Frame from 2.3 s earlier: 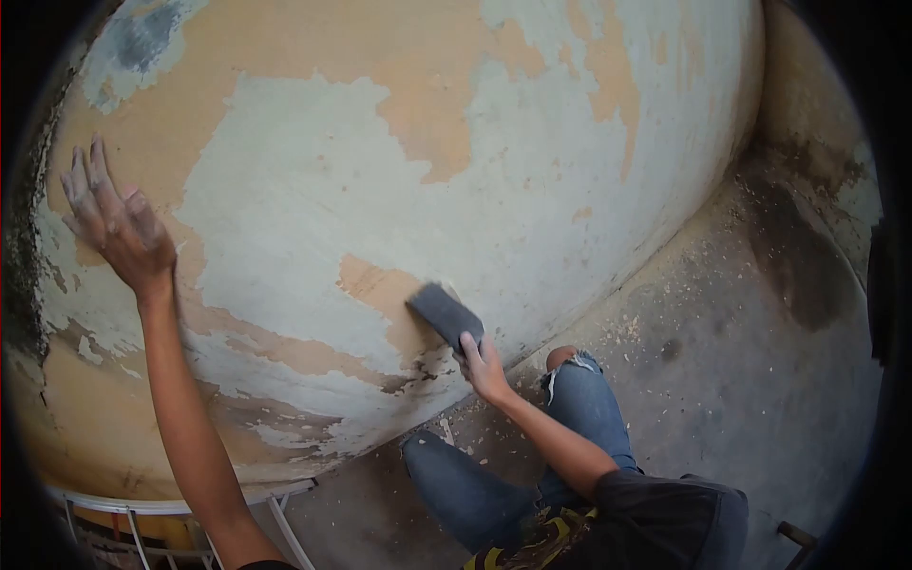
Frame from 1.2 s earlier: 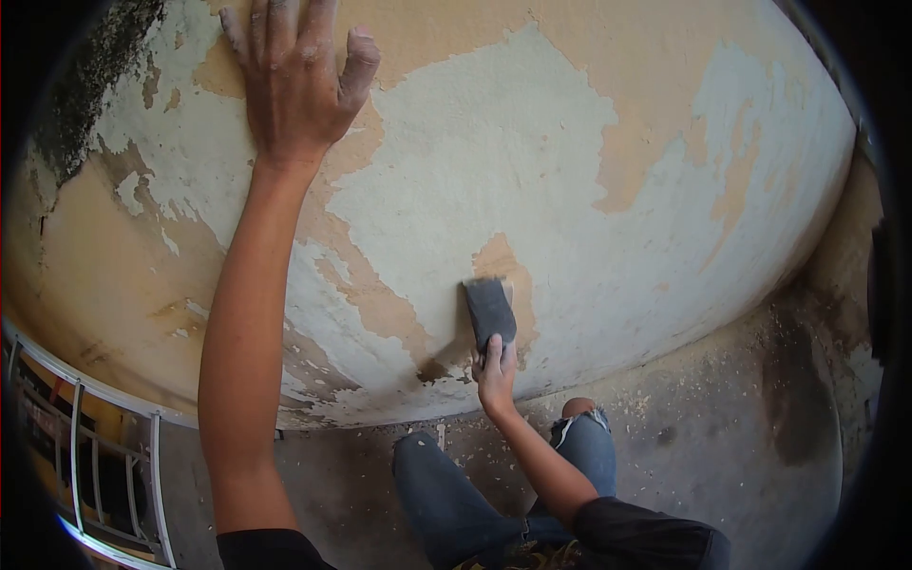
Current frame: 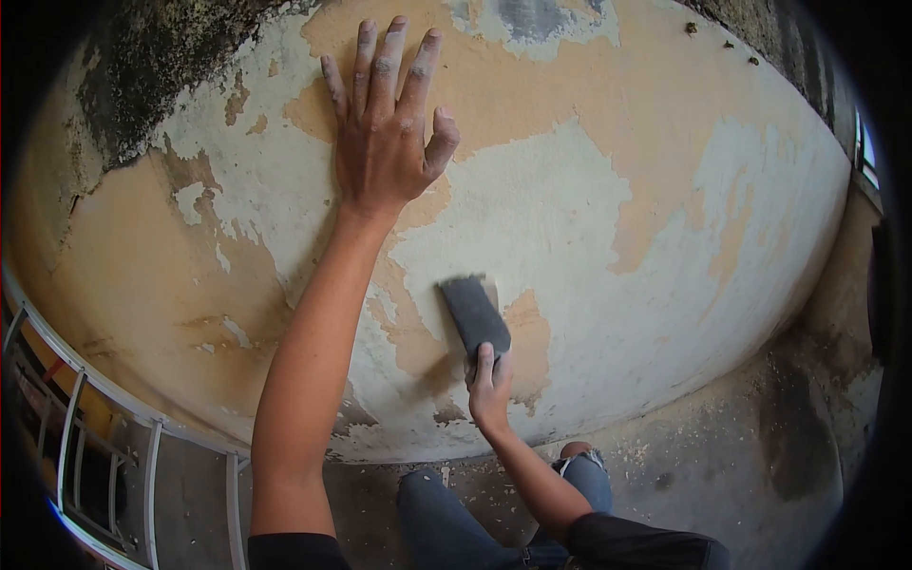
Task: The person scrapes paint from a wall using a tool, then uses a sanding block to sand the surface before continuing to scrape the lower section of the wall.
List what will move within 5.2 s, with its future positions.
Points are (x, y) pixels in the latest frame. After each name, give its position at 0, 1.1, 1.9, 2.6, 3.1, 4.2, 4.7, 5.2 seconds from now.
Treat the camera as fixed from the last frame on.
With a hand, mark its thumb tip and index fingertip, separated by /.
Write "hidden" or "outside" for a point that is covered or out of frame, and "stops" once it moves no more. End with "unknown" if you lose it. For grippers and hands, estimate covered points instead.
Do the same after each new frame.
dark gray sanding block: (476, 318) (461, 206) (460, 254) (449, 272) (453, 339) (416, 327) (425, 385) (450, 410)
left hand: (453, 109)/(438, 36) (335, 79)/(313, 12) (343, 76)/(323, 11) (346, 75)/(323, 12) (351, 77)/(329, 11) (361, 84)/(349, 17) stops
right hand: (488, 355)/(479, 353) (472, 257)/(458, 283) (480, 278)/(467, 308) (467, 296)/(459, 319) (464, 352)/(454, 361) (433, 362)/(425, 367) (437, 396)/(433, 391) (459, 424)/(454, 421)

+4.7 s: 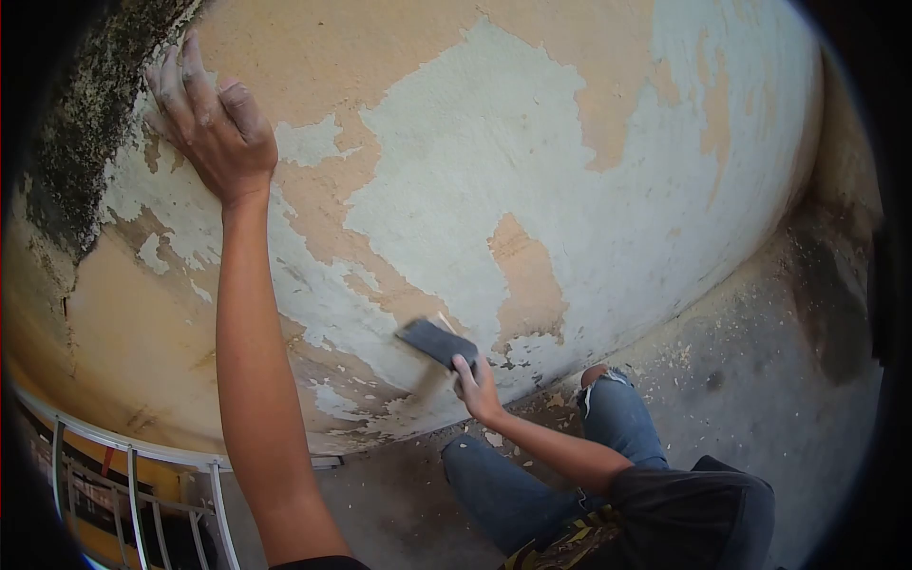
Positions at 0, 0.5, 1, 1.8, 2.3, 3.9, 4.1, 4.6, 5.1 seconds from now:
dark gray sanding block: (437, 343) (472, 361) (551, 424) (568, 447) (548, 442) (597, 365) (597, 361) (512, 381) (526, 366)
left hand: (233, 79)/(199, 29) (236, 77)/(206, 31) (226, 81)/(179, 53) (545, 413)/(570, 413) (514, 428)/(544, 418) (690, 66)/(672, 55) (769, 212)/(752, 201) (643, 245)/(651, 230) (497, 312)/(498, 292)
right hand: (451, 352)/(448, 347) (484, 373)/(479, 372) (571, 432)/(561, 436) (601, 448)/(585, 448) (571, 454)/(562, 461) (618, 378)/(618, 372) (625, 366)/(625, 357) (522, 384)/(524, 376) (533, 379)/(527, 377)

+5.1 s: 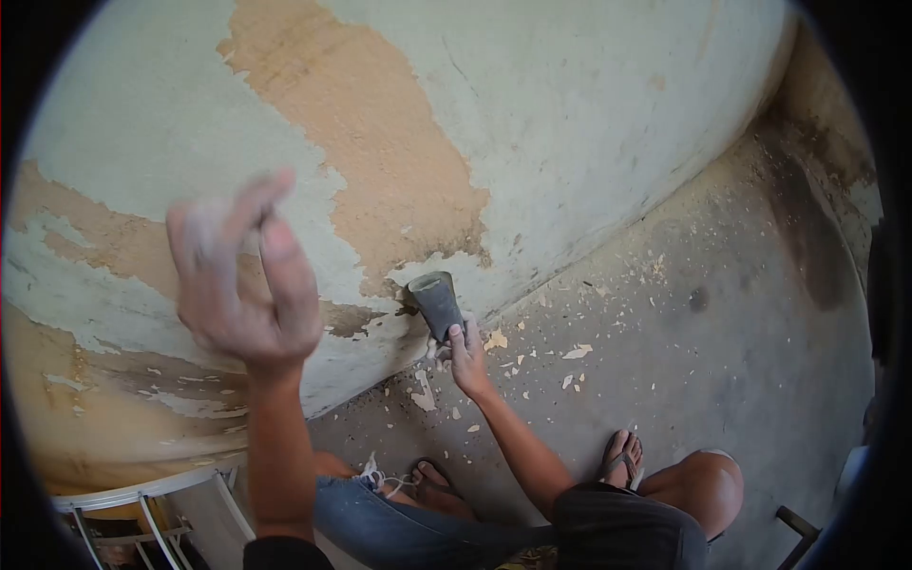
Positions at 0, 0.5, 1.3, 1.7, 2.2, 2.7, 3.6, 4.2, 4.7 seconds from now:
dark gray sanding block: (437, 306) (425, 323) (435, 342) (413, 329) (386, 327) (405, 344) (380, 350) stops
left hand: (266, 222)/(263, 170) (304, 331)/(241, 303) (300, 330)/(223, 315) (301, 335)/(223, 323) (325, 322)/(243, 305) (315, 325)/(230, 307) (311, 330)/(221, 315) (317, 323)/(233, 303) unknown
right hand: (452, 326)/(443, 323) (450, 332)/(444, 330) (452, 343)/(448, 339) (434, 335)/(430, 332) (419, 336)/(420, 324) (423, 346)/(424, 335) (411, 356)/(414, 348) (406, 352)/(408, 341) (409, 351)/(410, 341)

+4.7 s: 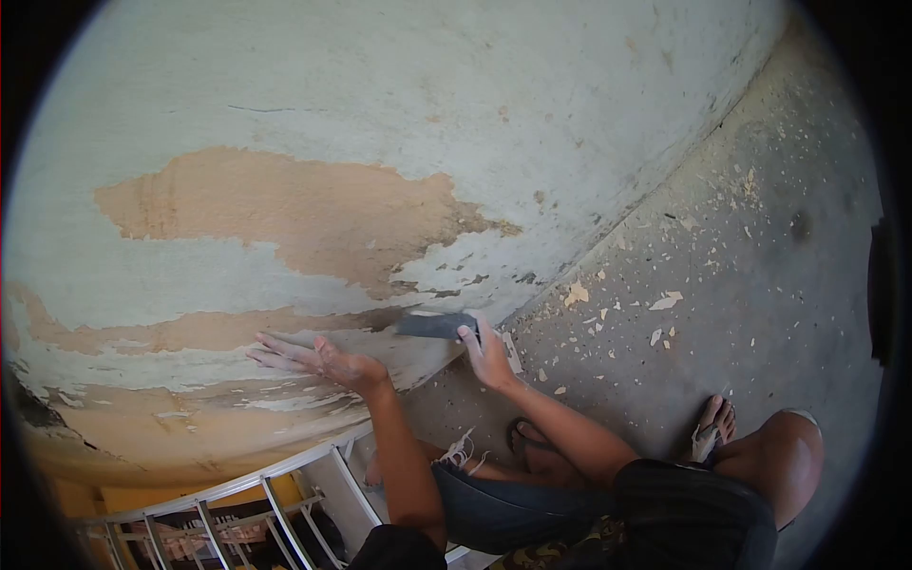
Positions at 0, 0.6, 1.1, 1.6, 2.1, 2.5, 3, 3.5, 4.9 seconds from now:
dark gray sanding block: (437, 326) (439, 325) (435, 322) (415, 321) (416, 318) (439, 320) (477, 322) (452, 322) (467, 323)
right hand: (464, 330)/(469, 317) (471, 326)/(474, 312) (459, 323)/(462, 309) (445, 324)/(452, 309) (454, 322)/(458, 306) (471, 328)/(475, 317) (495, 324)/(501, 313) (484, 322)/(488, 311) (498, 322)/(501, 314)

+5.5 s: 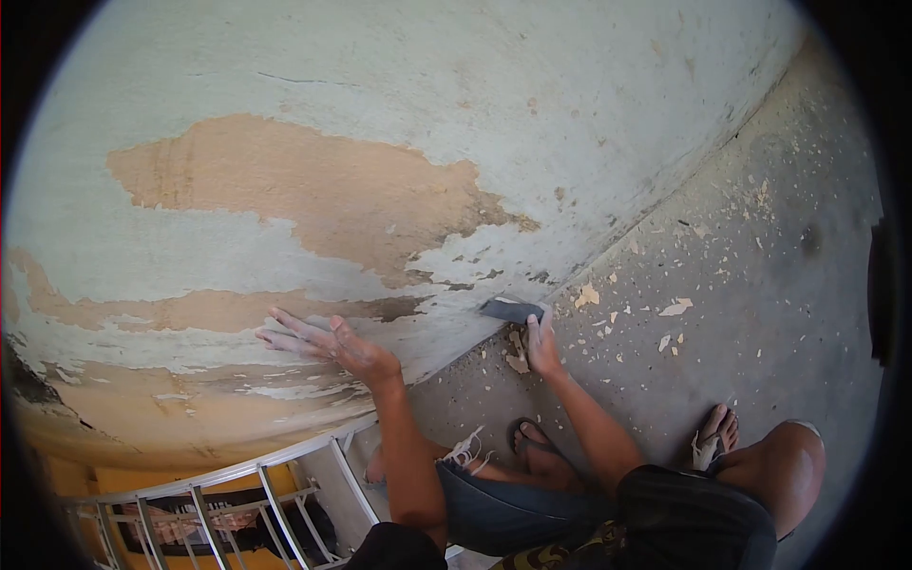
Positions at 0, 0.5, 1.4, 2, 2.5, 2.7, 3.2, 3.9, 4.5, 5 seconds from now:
dark gray sanding block: (512, 311) (491, 310) (498, 319) (507, 320) (489, 321) (507, 319) (483, 318) (491, 309) (511, 314) (487, 307)
right hand: (527, 311)/(530, 303) (516, 313)/(520, 302) (518, 323)/(520, 316) (520, 320)/(522, 313) (515, 323)/(517, 315) (523, 320)/(525, 313) (508, 321)/(509, 316) (517, 315)/(517, 307) (528, 316)/(529, 309) (521, 311)/(521, 304)

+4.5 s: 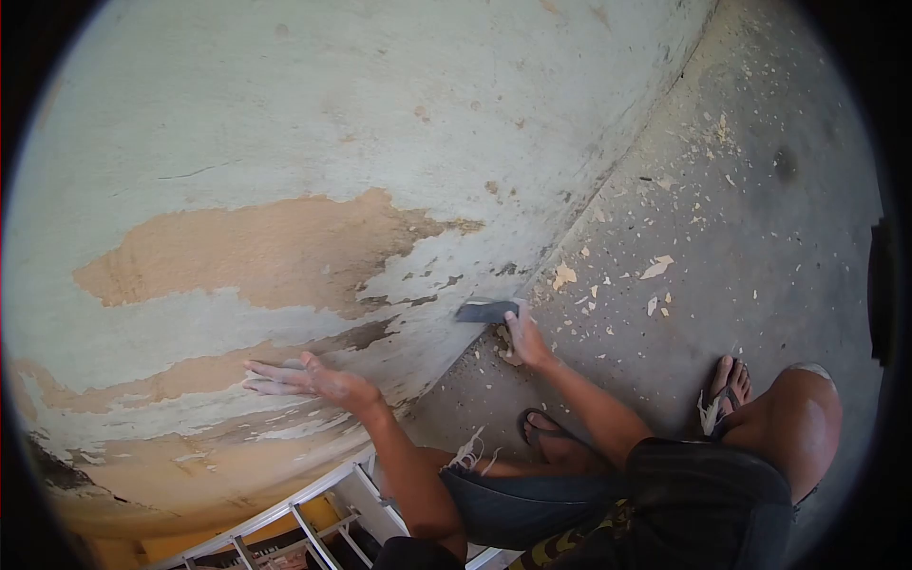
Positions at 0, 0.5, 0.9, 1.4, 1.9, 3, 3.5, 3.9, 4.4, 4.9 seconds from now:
dark gray sanding block: (487, 312) (462, 310) (469, 302) (492, 299) (468, 297) (483, 285) (500, 292) (479, 292) (505, 287) (498, 285)
left hand: (296, 356)/(244, 362) (301, 361)/(250, 363) (300, 361)/(250, 363) (296, 361)/(246, 362) (299, 362)/(249, 362) (383, 334)/(303, 336) (373, 337)/(297, 332) (371, 338)/(295, 335) (356, 343)/(285, 339) (347, 353)/(276, 354)
right hand: (504, 311)/(505, 302) (495, 307)/(496, 300) (493, 305)/(494, 293) (511, 299)/(512, 291) (496, 299)/(496, 295) (510, 287)/(512, 275) (521, 293)/(519, 286) (509, 291)/(509, 284) (521, 290)/(519, 283) (516, 286)/(513, 279)

